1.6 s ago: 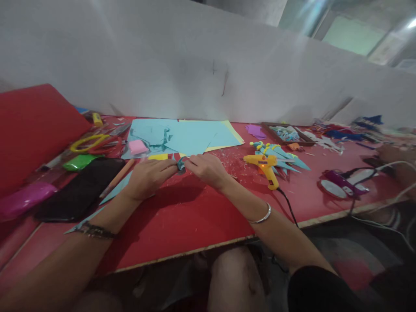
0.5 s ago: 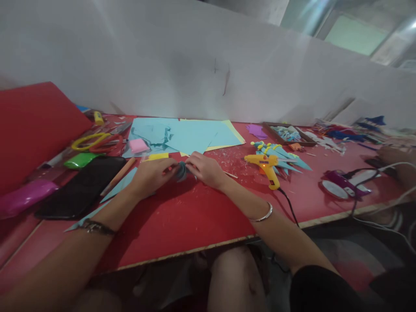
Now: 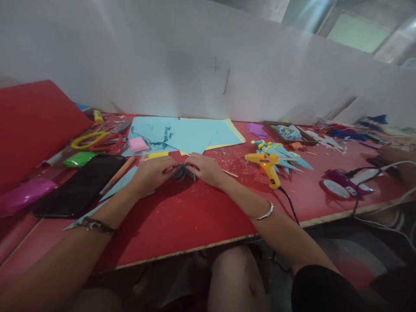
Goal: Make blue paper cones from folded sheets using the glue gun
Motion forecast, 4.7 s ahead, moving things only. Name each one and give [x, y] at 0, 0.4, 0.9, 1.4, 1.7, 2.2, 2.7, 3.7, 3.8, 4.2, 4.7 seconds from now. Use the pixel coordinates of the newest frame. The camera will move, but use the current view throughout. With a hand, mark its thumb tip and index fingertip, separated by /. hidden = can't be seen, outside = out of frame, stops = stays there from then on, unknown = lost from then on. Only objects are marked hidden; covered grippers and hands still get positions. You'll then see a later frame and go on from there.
curled blue paper tuft: [181, 171] [183, 163] [182, 164] [183, 162] [183, 163] stops

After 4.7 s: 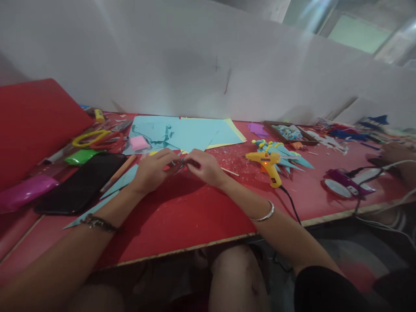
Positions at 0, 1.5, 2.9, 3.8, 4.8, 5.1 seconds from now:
left hand: [180, 163]/[179, 166] [182, 163]/[180, 164] [180, 169]/[178, 170] [178, 170]/[177, 174] stops

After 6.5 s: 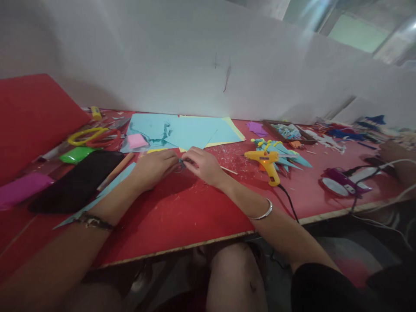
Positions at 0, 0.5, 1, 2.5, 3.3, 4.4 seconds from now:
right hand: [184, 161]/[182, 164] [184, 161]/[183, 163] [186, 160]/[188, 162] [192, 154]/[191, 154] [190, 155]/[188, 160] [190, 156]/[199, 161]

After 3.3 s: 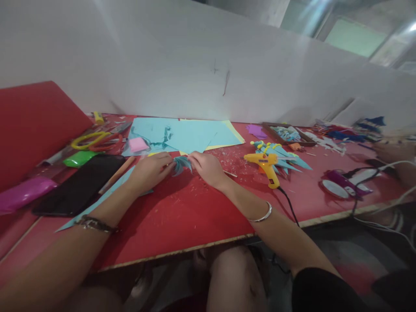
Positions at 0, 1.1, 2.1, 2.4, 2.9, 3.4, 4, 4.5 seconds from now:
left hand: [175, 163]/[170, 170] [175, 163]/[170, 172] [175, 164]/[171, 171] [172, 161]/[175, 164] [177, 165]/[181, 153] [190, 181]/[185, 145] [181, 175]/[184, 149] [182, 180]/[185, 151]
right hand: [190, 158]/[188, 163] [190, 159]/[198, 164] [200, 157]/[185, 146] [180, 166]/[180, 147] [182, 167]/[178, 158] [174, 169]/[175, 157] [175, 177]/[174, 160] [173, 181]/[173, 166]

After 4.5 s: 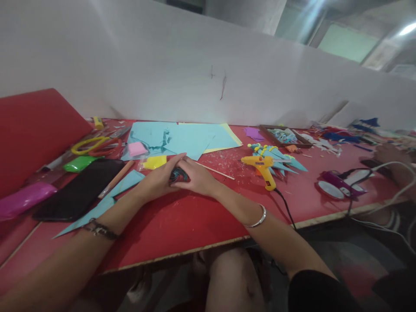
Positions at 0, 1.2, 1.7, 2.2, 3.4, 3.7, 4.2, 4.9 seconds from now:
curled blue paper tuft: [178, 174] [191, 168] [192, 170] [192, 170] [184, 168] stops
blue paper cone: [127, 182] [127, 182] [133, 177] [138, 173] [167, 184] [168, 180] [168, 183] [152, 170]
left hand: [180, 183]/[183, 154] [143, 151]/[139, 155] unknown
right hand: [171, 184]/[171, 170] [183, 169]/[184, 168] [184, 170]/[185, 169] [183, 171]/[184, 168] [162, 198]/[165, 195] [166, 194]/[172, 192] [170, 200]/[171, 197] [264, 177]/[272, 176]

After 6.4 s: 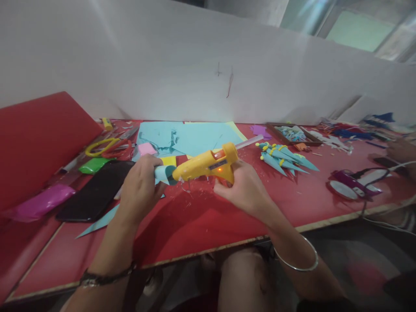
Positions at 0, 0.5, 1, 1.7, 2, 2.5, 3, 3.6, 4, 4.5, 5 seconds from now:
yellow glue gun: [211, 164] [212, 163] [216, 157] [216, 156] [214, 159] [213, 159] [212, 162] [214, 160] [216, 161] [217, 164] [219, 156]
left hand: [163, 175]/[165, 169] [162, 175]/[165, 168] [167, 176]/[167, 169] [169, 177]/[166, 168] [172, 180]/[165, 172] [180, 181]/[172, 179] [168, 177]/[168, 181] [168, 176]/[166, 178] [165, 174]/[163, 176] stops
right hand: [218, 180]/[213, 172] [225, 176]/[216, 159] [231, 172]/[223, 158] [225, 168]/[223, 155] [218, 170]/[221, 151] [217, 171]/[219, 153] [217, 175]/[215, 157] [228, 172]/[221, 158] [232, 173]/[224, 158] [232, 177]/[223, 162] [218, 173]/[222, 158]

